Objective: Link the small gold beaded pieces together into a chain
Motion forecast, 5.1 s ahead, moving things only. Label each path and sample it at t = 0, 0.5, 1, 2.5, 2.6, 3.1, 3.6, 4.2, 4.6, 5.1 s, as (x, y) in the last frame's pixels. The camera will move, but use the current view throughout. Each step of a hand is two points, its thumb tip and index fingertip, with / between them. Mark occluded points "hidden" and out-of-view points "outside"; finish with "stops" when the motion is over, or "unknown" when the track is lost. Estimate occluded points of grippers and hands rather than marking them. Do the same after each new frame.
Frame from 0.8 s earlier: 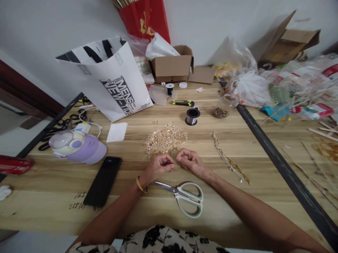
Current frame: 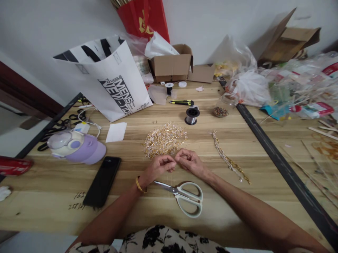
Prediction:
small gold beaded piece: (176, 162) (172, 162) (171, 162) (171, 163) (171, 164) (171, 164) (167, 167) (168, 162) stops
left hand: (178, 165)/(176, 167) (174, 159)/(171, 164) (171, 159)/(169, 166) (171, 168)/(169, 166) (170, 168)/(169, 167) (170, 167)/(169, 166) (169, 165)/(168, 166) (168, 161)/(169, 160) stops
right hand: (176, 158)/(178, 162) (174, 159)/(175, 160) (173, 164)/(175, 167) (176, 163)/(179, 166) (176, 164)/(179, 167) (184, 165)/(183, 164) (179, 165)/(170, 156) (169, 162)/(169, 164) (167, 161)/(168, 163) (166, 163)/(167, 167)

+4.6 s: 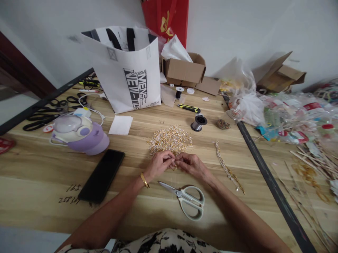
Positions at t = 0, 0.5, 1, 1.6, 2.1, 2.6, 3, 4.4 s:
left hand: (177, 160)/(175, 161) (177, 161)/(175, 161) (175, 161)/(177, 157) (179, 165)/(175, 156) (180, 169)/(177, 167) (180, 168)/(178, 167) (179, 167)/(177, 166) (181, 170)/(179, 168)

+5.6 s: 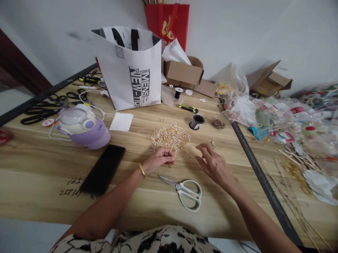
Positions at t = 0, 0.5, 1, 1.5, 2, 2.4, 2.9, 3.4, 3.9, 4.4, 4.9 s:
white-handled scissors: (183, 190) (184, 193) (204, 197) (199, 185) (189, 173) (187, 172) (187, 174) (195, 182) (188, 189) stops
right hand: (197, 158)/(194, 152) (191, 200)/(181, 186) (208, 210)/(194, 189) (199, 199)/(188, 178) (184, 180)/(180, 165) (184, 177)/(179, 164) (186, 177)/(180, 168) (196, 186)/(190, 177) (192, 192)/(188, 189) (204, 164)/(202, 164) (202, 160)/(201, 163)

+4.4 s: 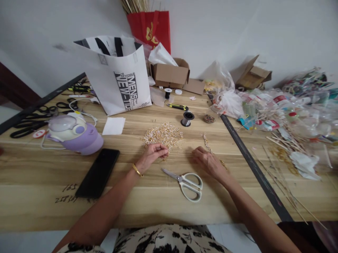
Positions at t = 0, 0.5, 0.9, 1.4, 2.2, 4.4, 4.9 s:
small gold beaded piece: (166, 154) (170, 156) (175, 154) (179, 157) (175, 158) (174, 161) (174, 161)
left hand: (171, 152)/(168, 153) (174, 154)/(171, 155) (178, 153)/(175, 156) (181, 155)/(181, 156) (175, 155)/(174, 156) (176, 160)/(175, 162) (176, 159)/(175, 162)
right hand: (197, 157)/(195, 158) (195, 155)/(195, 157) (186, 155)/(188, 157) (180, 166)/(179, 170) (178, 173)/(178, 175) unknown

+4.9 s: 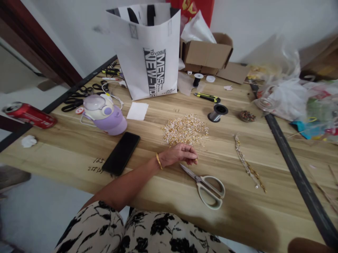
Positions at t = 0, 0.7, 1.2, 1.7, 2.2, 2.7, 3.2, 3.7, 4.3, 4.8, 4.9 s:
small gold beaded piece: (196, 159) (197, 157) (195, 155) (196, 155) (195, 156) (195, 153) (196, 153) (198, 148) stops
left hand: (199, 158)/(197, 160) (200, 158)/(197, 160) (198, 154)/(195, 158) (198, 155)/(195, 159) (198, 156)/(195, 158) (197, 153)/(196, 156) (201, 151)/(198, 153) (196, 147)/(195, 146) (191, 145)/(192, 145) (189, 142)/(190, 141) (189, 142)/(190, 142)

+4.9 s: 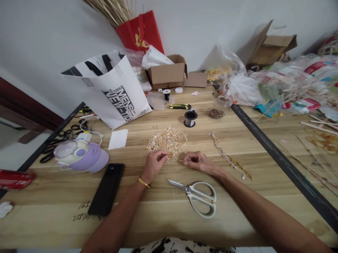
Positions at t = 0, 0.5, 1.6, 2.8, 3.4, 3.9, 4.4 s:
small gold beaded piece: (176, 160) (176, 161) hidden (175, 165) (176, 168) stops
left hand: (169, 157)/(170, 156) (168, 157)/(168, 156) (163, 152)/(161, 151) (175, 167)/(178, 155) (175, 166)/(176, 166) stops
right hand: (183, 163)/(188, 167) (183, 165)/(188, 168) (183, 163)/(191, 169) (185, 164)/(177, 153) (182, 168)/(174, 154) (185, 165)/(177, 151) (177, 168)/(174, 166)

